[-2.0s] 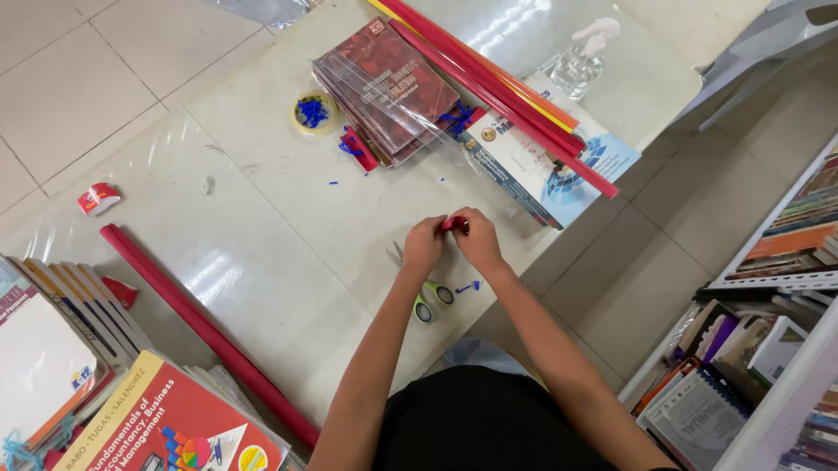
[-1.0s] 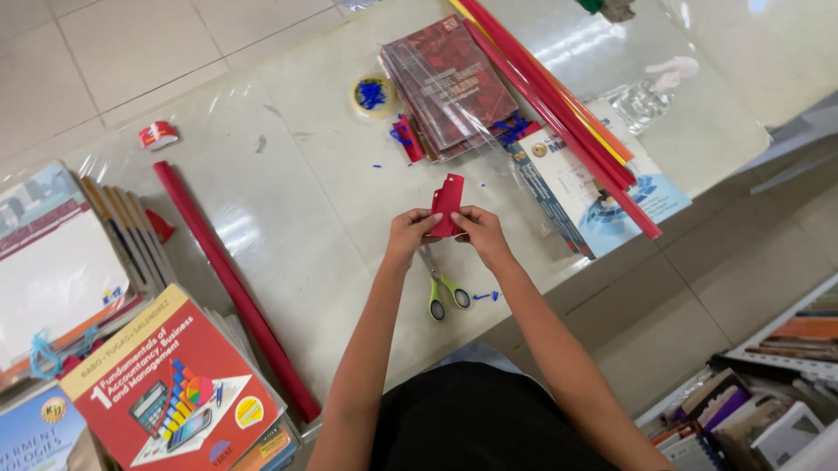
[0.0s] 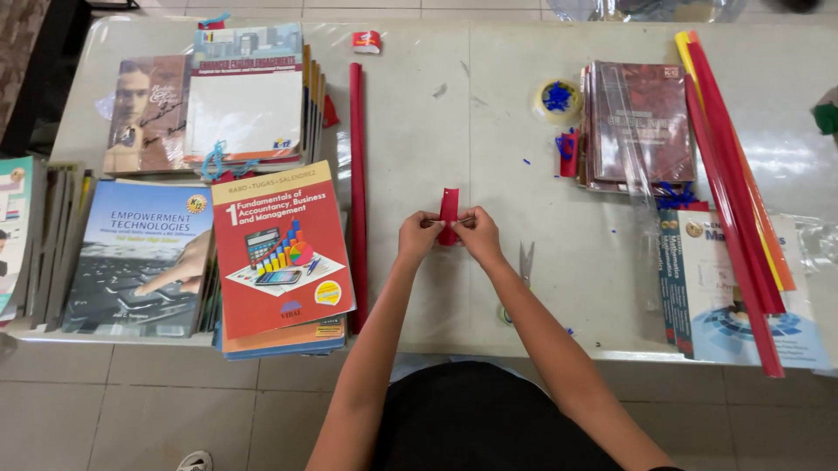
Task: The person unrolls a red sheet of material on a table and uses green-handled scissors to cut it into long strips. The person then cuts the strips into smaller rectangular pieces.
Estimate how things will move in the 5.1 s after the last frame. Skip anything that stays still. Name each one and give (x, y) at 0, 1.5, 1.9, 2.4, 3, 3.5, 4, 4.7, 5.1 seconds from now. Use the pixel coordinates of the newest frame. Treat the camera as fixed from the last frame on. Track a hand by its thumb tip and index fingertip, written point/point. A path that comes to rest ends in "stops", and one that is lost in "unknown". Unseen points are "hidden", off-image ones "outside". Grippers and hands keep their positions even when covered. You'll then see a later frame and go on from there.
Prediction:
small red paper piece: (448, 216) (455, 221) (463, 201) (454, 224) (454, 224) (447, 232) (481, 231) (516, 209) (524, 215)
green-handled scissors: (524, 275) (535, 296) (538, 282) (545, 269) (559, 250) (575, 267) (551, 254) stops
rolled red sheet: (357, 196) (357, 196) (357, 196) (357, 196) (357, 196) (357, 196) (357, 196) (345, 203) (366, 212)
left hand: (441, 222)/(439, 218) (453, 227)/(445, 208) (476, 227)/(468, 201) (551, 269)/(542, 275) (499, 232)/(495, 228) (445, 237)/(436, 227) (472, 234)/(466, 223) (368, 235)/(354, 215) (370, 240)/(357, 225)
right hand: (453, 221)/(460, 219) (531, 271)/(546, 250) (536, 256)/(554, 242) (546, 236)/(549, 226) (545, 229)/(552, 224) (520, 234)/(526, 220) (483, 230)/(486, 222) (508, 215)/(516, 189) (479, 221)/(480, 204)

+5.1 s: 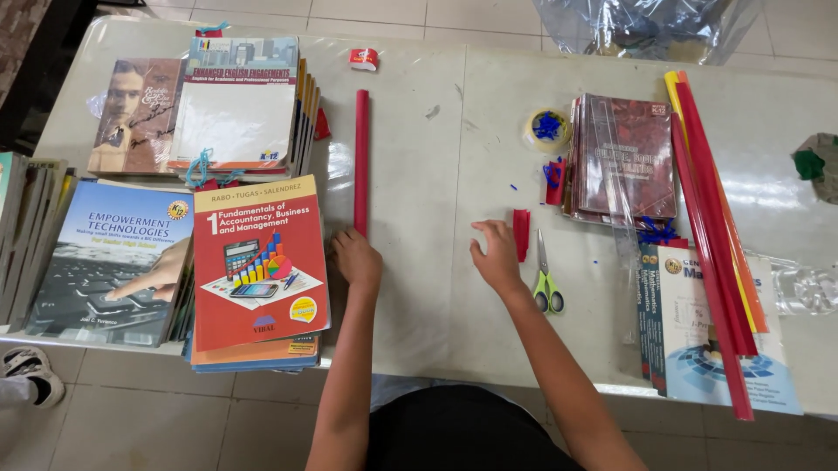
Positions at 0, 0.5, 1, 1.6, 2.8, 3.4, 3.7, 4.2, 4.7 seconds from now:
rolled red sheet: (360, 222) (434, 250) (436, 244) (427, 243) (402, 238) (397, 236) (404, 230) (404, 214) (411, 199)
left hand: (363, 249)/(352, 234) (440, 273)/(429, 246) (423, 258)/(417, 231) (425, 255)/(429, 248) (442, 277)/(414, 233) (442, 280)/(413, 236) (443, 280)/(414, 236) (442, 279)/(411, 235) (437, 250)/(421, 224)
right hand: (474, 239)/(476, 223) (435, 246)/(451, 226) (455, 240)/(463, 226) (453, 247)/(447, 227) (448, 257)/(433, 233) (421, 223)/(419, 202) (431, 205)/(435, 184) (437, 183)/(445, 162) (444, 181)/(454, 159)

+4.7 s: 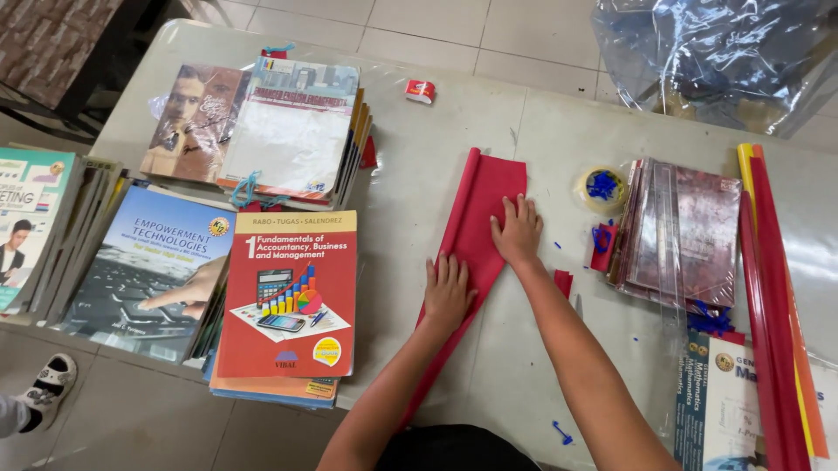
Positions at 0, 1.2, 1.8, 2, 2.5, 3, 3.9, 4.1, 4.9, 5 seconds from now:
rolled red sheet: (469, 262) (475, 261) (473, 263) (472, 263) (469, 260) (463, 254) (477, 258) (477, 253) (477, 276) (478, 277)
roll of clear tape: (601, 187) (609, 185) (607, 180) (610, 176) (570, 139) (512, 155) (552, 172) stops
left hand: (476, 291)/(462, 261) (499, 256)/(512, 226) (497, 257)/(512, 225) (496, 256)/(512, 225) (493, 256)/(510, 224) (494, 256)/(508, 226) (479, 265)/(481, 260) (460, 269)/(470, 255) (476, 355)/(491, 306) (479, 357)/(496, 304)
right hand: (494, 218)/(507, 197) (579, 209)/(595, 191) (585, 204)/(592, 193) (588, 202)/(594, 192) (546, 178)/(552, 166) (502, 195)/(501, 182) (498, 245)/(503, 226) (499, 250)/(505, 224) (511, 258)/(510, 219) (513, 255)/(510, 221)

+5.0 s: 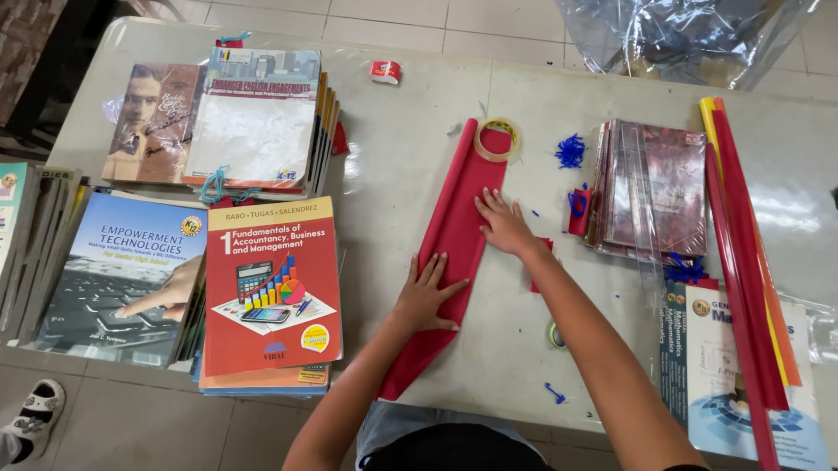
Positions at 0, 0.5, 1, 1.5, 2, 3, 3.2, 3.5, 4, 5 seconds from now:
green-handled scissors: (555, 330) (555, 330) (555, 330) (555, 330) (575, 341) (572, 354) (530, 360) (494, 397) (465, 418) (451, 407)
rolled red sheet: (448, 255) (472, 257) (474, 260) (474, 265) (468, 266) (465, 247) (469, 236) (469, 227) (467, 222) (460, 221)
left hand: (456, 333)/(467, 279) (494, 327)/(489, 275) (483, 345)/(486, 297) (476, 376)/(490, 317) (474, 376)/(484, 316) (472, 345)/(483, 291) (474, 333)/(486, 280) (478, 331)/(499, 292) stops
right hand: (481, 231)/(475, 197) (480, 251)/(480, 230) (478, 277)/(487, 239) (492, 308)/(499, 280) (558, 335)/(573, 327) (553, 360)/(578, 347) (524, 369)/(545, 354) (483, 407)/(498, 396) (460, 424)/(472, 413) (461, 401)/(463, 388)

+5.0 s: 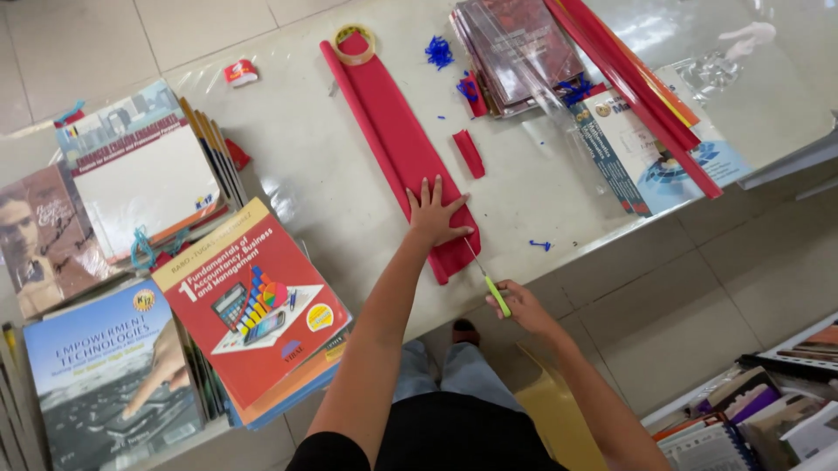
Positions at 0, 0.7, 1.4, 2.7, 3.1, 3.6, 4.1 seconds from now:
green-handled scissors: (487, 279) (476, 282) (475, 280) (477, 277) (471, 274) (467, 269) (467, 262)
rolled red sheet: (403, 157) (405, 148) stops
left hand: (474, 234)/(466, 195) (474, 232)/(462, 188) (471, 228)/(460, 185) (449, 231)/(410, 205) (450, 233)/(421, 214) (443, 236)/(423, 221) (446, 238)/(426, 222)
right hand: (493, 296)/(488, 289) (478, 303)/(475, 291) (477, 302)/(476, 291) (476, 294)/(474, 288) (471, 291)/(470, 286) (469, 287)/(465, 281) (466, 277)/(464, 275)

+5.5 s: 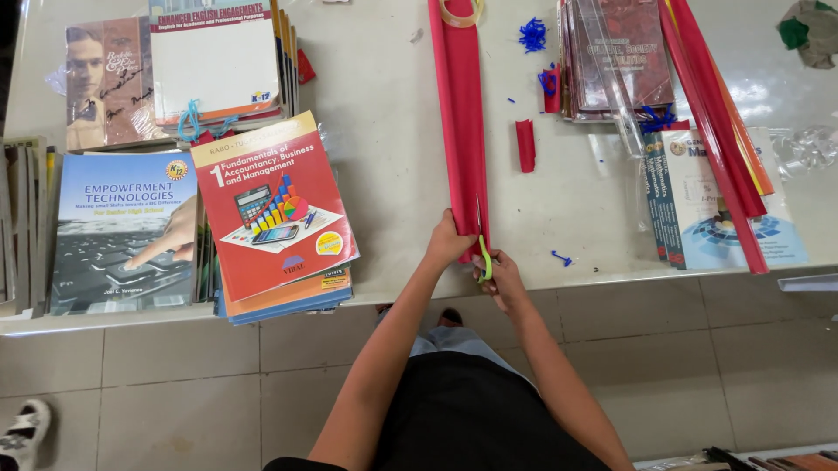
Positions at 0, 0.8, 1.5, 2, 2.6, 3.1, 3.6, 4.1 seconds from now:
green-handled scissors: (482, 242) (484, 260) (488, 205) (491, 225) (483, 223) (482, 218) (482, 214) (483, 209)
left hand: (474, 236)/(456, 215) (470, 204)/(459, 197) (471, 196)/(451, 201) (465, 199)/(452, 195) (468, 199)/(455, 194) (471, 199)/(458, 192) stops
right hand: (478, 256)/(481, 255) (481, 270)/(481, 274) (467, 223)/(467, 213) (487, 233)/(489, 246) (480, 225)/(480, 247) (478, 223)/(480, 240) (476, 222)/(473, 232) (476, 217)/(474, 228)

